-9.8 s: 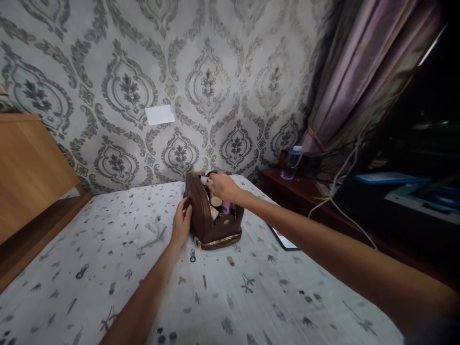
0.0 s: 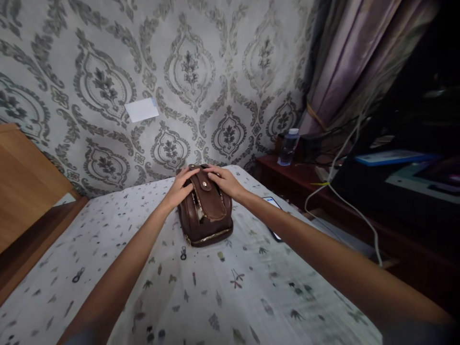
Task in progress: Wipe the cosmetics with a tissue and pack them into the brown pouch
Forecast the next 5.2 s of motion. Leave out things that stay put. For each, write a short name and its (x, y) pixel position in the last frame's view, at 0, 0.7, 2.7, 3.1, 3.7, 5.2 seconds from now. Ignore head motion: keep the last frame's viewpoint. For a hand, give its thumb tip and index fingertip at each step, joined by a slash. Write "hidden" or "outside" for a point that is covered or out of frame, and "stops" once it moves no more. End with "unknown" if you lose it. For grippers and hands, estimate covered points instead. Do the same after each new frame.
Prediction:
left hand: (193, 183)/(198, 169) (207, 205)/(201, 182) (182, 164)/(179, 168) (182, 162)/(179, 168) unknown
right hand: (207, 175)/(201, 171) (209, 187)/(205, 179) (194, 213)/(202, 190) (195, 213)/(203, 190) (196, 214)/(203, 192) (199, 214)/(203, 193)

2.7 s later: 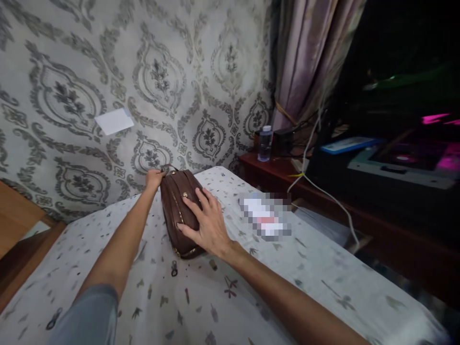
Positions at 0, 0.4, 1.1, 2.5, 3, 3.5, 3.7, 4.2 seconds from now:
right hand: (178, 224)/(184, 199) (179, 224)/(185, 199) (180, 226)/(185, 201) (183, 225)/(185, 202) (183, 226)/(186, 203) (183, 230)/(188, 208) stops

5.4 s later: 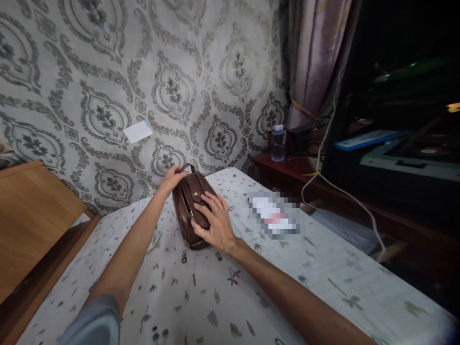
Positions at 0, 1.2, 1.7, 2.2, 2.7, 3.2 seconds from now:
left hand: (188, 172)/(184, 174) (182, 178)/(174, 183) (180, 184)/(175, 189) (193, 180)/(191, 182) (200, 178)/(199, 184) (184, 187)/(184, 190)
right hand: (194, 220)/(194, 206) (195, 218)/(194, 207) (194, 219)/(194, 208) (193, 224)/(197, 207) (199, 225)/(198, 208) (201, 226)/(199, 209)

